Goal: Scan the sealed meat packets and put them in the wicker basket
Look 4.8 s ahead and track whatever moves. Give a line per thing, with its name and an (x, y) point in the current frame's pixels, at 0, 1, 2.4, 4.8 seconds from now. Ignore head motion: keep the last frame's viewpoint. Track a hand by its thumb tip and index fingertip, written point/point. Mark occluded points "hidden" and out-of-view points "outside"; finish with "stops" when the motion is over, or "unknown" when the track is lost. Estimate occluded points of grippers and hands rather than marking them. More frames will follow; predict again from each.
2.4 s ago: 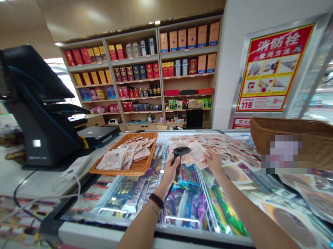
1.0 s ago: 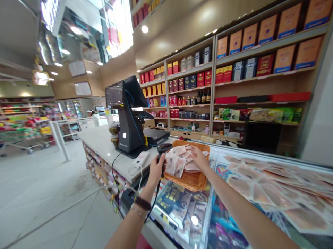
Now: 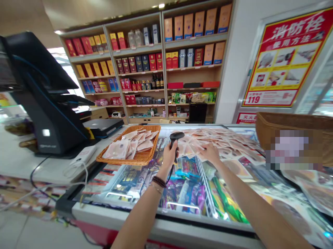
black handheld barcode scanner: (176, 138) (187, 148) (106, 134) (185, 146)
sealed meat packet: hidden (204, 140) (141, 132) hidden
left hand: (178, 138)/(176, 148) (189, 151)/(184, 159) (108, 135)/(110, 145) (188, 149)/(184, 156)

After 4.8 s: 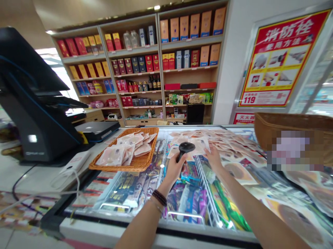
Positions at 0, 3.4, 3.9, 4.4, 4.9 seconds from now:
black handheld barcode scanner: (185, 149) (172, 143) (172, 146) (172, 146) (176, 146)
sealed meat packet: hidden hidden (183, 151) (184, 148) (189, 144)
left hand: (189, 153)/(185, 160) (176, 142)/(172, 151) (174, 147)/(172, 155) (174, 147)/(172, 156) (176, 150)/(176, 158)

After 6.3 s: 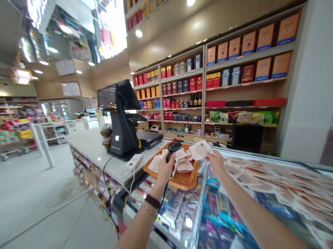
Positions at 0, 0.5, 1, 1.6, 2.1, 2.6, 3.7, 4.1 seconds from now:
black handheld barcode scanner: (173, 149) (149, 155) (179, 155) (222, 167) (229, 176) (232, 179) (156, 150) (152, 155)
sealed meat packet: (201, 149) (172, 153) hidden hidden hidden hidden hidden hidden
sealed meat packet: (237, 193) (237, 193) (237, 193) (241, 188) (258, 183) (259, 183) (189, 158) (176, 153)
left hand: (176, 151)/(173, 160) (151, 158)/(151, 167) (183, 158)/(180, 167) (229, 171)/(221, 179) (232, 181)/(227, 192) (233, 182)/(229, 194) (159, 152)/(158, 161) (155, 157)/(154, 166)
right hand: (204, 150)/(208, 150) (177, 156)/(175, 148) (232, 168)/(229, 164) (246, 189)/(252, 190) (261, 181)/(269, 184) (261, 181)/(271, 185) unknown

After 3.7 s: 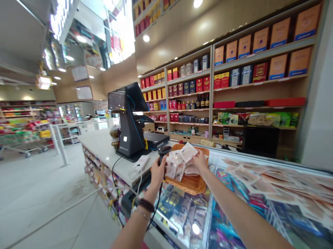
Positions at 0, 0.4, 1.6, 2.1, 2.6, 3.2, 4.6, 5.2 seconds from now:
black handheld barcode scanner: (164, 152) (160, 157) (232, 174) (232, 176) (239, 179) (238, 180) (157, 156) (223, 166)
sealed meat packet: (197, 161) (183, 156) hidden hidden hidden hidden hidden hidden
sealed meat packet: hidden hidden hidden hidden (256, 187) (256, 186) (182, 155) hidden
left hand: (167, 154)/(165, 163) (163, 159)/(161, 168) (239, 179)/(232, 187) (238, 182)/(232, 190) (243, 185)/(236, 196) (241, 185)/(235, 195) (161, 158)/(159, 168) (229, 171)/(221, 180)

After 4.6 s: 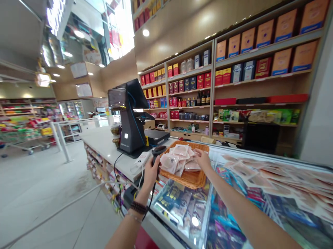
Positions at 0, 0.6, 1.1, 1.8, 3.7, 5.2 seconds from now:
black handheld barcode scanner: (158, 152) (222, 161) (241, 172) (235, 173) (167, 149) (239, 174)
sealed meat packet: hidden hidden hidden (272, 190) (196, 150) hidden
left hand: (161, 154)/(160, 164) (229, 166)/(221, 174) (249, 178)/(240, 187) (242, 178)/(235, 186) (169, 153)/(167, 162) (246, 179)/(238, 189)
right hand: (194, 154)/(192, 150) (317, 187)/(312, 178) outside (273, 191)/(280, 183) (198, 150)/(200, 148) (309, 199)/(313, 196)

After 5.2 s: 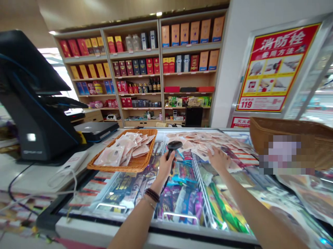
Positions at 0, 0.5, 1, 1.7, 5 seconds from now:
sealed meat packet: hidden (203, 150) (189, 148) (193, 143) hidden
right hand: (209, 150)/(211, 147) (202, 153)/(207, 147) (191, 148)/(192, 145) (192, 145)/(198, 148) unknown

